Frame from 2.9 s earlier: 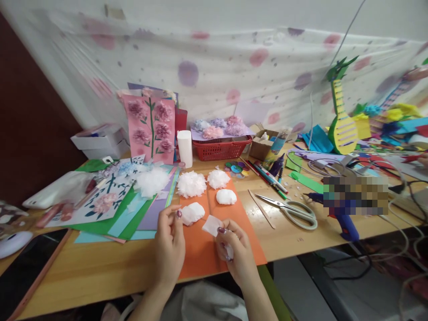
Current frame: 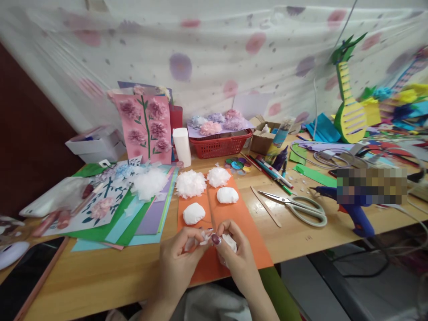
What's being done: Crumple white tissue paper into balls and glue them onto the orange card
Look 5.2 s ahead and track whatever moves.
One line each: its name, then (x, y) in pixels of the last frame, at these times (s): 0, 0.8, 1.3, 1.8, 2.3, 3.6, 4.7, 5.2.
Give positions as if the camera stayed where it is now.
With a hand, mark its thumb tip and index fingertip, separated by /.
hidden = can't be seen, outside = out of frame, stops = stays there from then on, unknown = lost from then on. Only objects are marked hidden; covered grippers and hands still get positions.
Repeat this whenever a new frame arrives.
bunch of white tissue squares: (229, 243) (230, 251) (225, 252) (224, 250) (223, 246) (227, 241) (230, 242) (239, 229)
small white tissue piece: (207, 237) (208, 239) (200, 238) (201, 240) (200, 242) (192, 234) (161, 193) hidden
left hand: (211, 235)/(203, 246) (211, 236)/(200, 247) (203, 233)/(198, 245) (203, 236)/(201, 242) (200, 237)/(204, 239) (191, 233)/(193, 222) (168, 195)/(167, 187) (189, 202)/(186, 197)
right hand: (214, 233)/(219, 240) (218, 231)/(220, 240) (202, 247)/(210, 253) (204, 245)/(208, 254) (203, 241)/(213, 239) (208, 235)/(213, 226) (213, 232)/(214, 224) (243, 208)/(233, 213)

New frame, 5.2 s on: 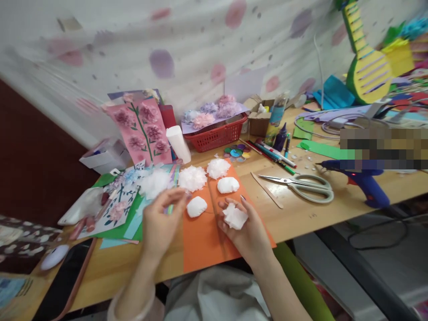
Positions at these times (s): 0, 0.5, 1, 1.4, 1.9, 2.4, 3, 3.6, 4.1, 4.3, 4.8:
bunch of white tissue squares: (235, 216) (238, 218) (236, 217) (245, 229) (243, 224) (239, 256) (243, 252) (242, 250) (241, 249) (242, 252) (243, 248)
small white tissue piece: hidden (223, 208) (219, 204) (220, 212) (220, 213) (221, 222) (226, 227) (225, 225) (221, 224) (226, 223) (222, 222)
left hand: (185, 197)/(182, 192) (231, 226)/(239, 217) (218, 206)/(208, 208) (224, 217)/(209, 206) (218, 209)/(213, 216) (230, 224)/(215, 233) (222, 222)/(220, 241) (219, 223)/(220, 239) (207, 218)/(208, 232) (226, 225)/(222, 239) (208, 213)/(206, 229)
right hand: (237, 196)/(229, 202) (241, 198)/(228, 198) (237, 203)/(233, 202) (229, 212)/(226, 213) (227, 211)/(229, 218) (226, 229)/(226, 245) (230, 225)/(226, 243) (230, 223)/(229, 240) (230, 221)/(234, 241) (229, 223)/(232, 242) (231, 220)/(235, 240)

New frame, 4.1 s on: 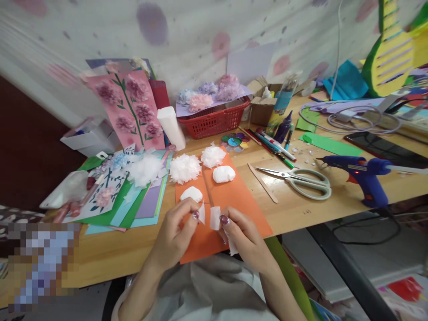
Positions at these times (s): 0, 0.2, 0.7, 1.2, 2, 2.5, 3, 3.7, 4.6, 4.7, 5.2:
bunch of white tissue squares: (231, 244) (232, 248) (233, 243) (232, 245) (233, 245) (233, 244) (232, 246) (233, 241) (232, 234) stops
left hand: (197, 210)/(198, 224) (217, 219)/(212, 233) (199, 205)/(196, 222) (214, 214)/(211, 231) (203, 217)/(202, 230) (205, 218)/(203, 231) (212, 220)/(210, 235) (206, 227)/(210, 238) (206, 233)/(213, 237) (207, 233)/(213, 237) (205, 228)/(213, 238)
right hand: (222, 215)/(225, 235) (221, 217)/(223, 236) (224, 213)/(226, 234) (222, 215)/(225, 235) (223, 214)/(224, 234) (222, 213)/(224, 233) (220, 220)/(221, 231) (219, 222)/(220, 229) stops

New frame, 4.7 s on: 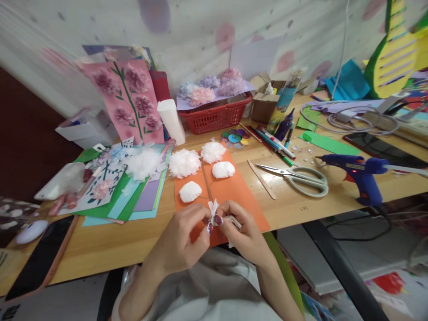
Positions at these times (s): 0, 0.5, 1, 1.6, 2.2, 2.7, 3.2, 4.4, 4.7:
bunch of white tissue squares: (232, 226) (232, 226) (233, 228) (230, 240) (229, 241) (227, 239) (227, 237) (229, 231) (232, 236)
small white tissue piece: (213, 211) (212, 211) (212, 213) (213, 217) (214, 217) (211, 213) (213, 211) (203, 205) (212, 210)
left hand: (206, 227)/(212, 231) (204, 222)/(212, 231) (205, 222)/(212, 233) (206, 223)/(206, 233) (207, 226)/(210, 236) (207, 223)/(205, 234) (203, 222)/(206, 232) (184, 202)/(188, 211) (212, 213)/(210, 228)

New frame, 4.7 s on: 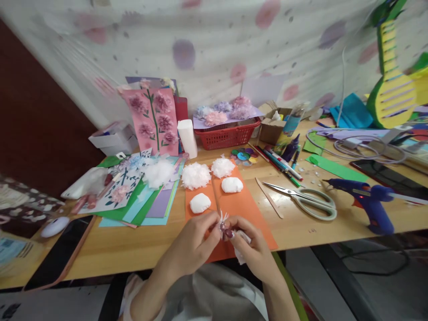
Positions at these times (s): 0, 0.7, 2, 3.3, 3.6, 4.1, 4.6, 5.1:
bunch of white tissue squares: (241, 248) (243, 229) (250, 217) (231, 215) (231, 215) (238, 226) (236, 232) (237, 234)
small white tissue piece: (223, 221) (141, 167) hidden hidden hidden hidden hidden hidden
small white tissue piece: hidden hidden hidden hidden hidden (201, 211) (213, 215) (218, 222)
left hand: (222, 225)/(219, 239) (148, 167)/(144, 164) (242, 217)/(250, 212) (217, 213)/(215, 216) (220, 220)/(219, 224) (201, 214)/(189, 221) (215, 218)/(203, 214) (218, 225)/(220, 218)
right hand: (227, 230)/(224, 236) (245, 204)/(233, 211) (254, 198)/(249, 200) (248, 204)/(232, 196) (248, 205)/(233, 195) (240, 210)/(242, 210) (218, 220)/(219, 229) (224, 217)/(218, 228)

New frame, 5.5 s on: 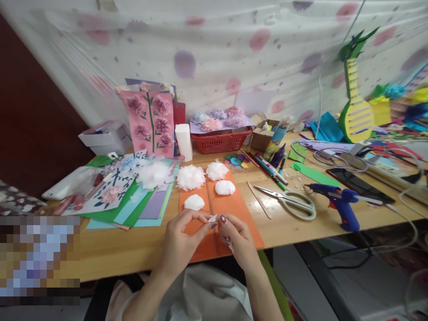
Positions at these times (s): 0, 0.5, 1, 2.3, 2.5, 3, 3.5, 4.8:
bunch of white tissue squares: (228, 239) (230, 235) (231, 239) (230, 230) (245, 227) (233, 259) (233, 268) (236, 269)
small white tissue piece: (213, 220) (213, 221) (215, 221) (207, 215) (207, 212) (213, 220) (215, 231) (218, 243)
left hand: (209, 221)/(206, 226) (210, 222)/(206, 227) (212, 223)/(208, 227) (195, 203)/(186, 200) (202, 208)/(193, 200) (221, 234)/(212, 222) (226, 246)/(212, 224) (214, 238)/(215, 220)
right hand: (222, 215)/(217, 231) (217, 223)/(215, 229) (218, 222)/(218, 229) (215, 224)/(217, 229) (229, 214)/(229, 211) (221, 227)/(219, 243) (218, 239)/(221, 252) (222, 238)/(223, 255)

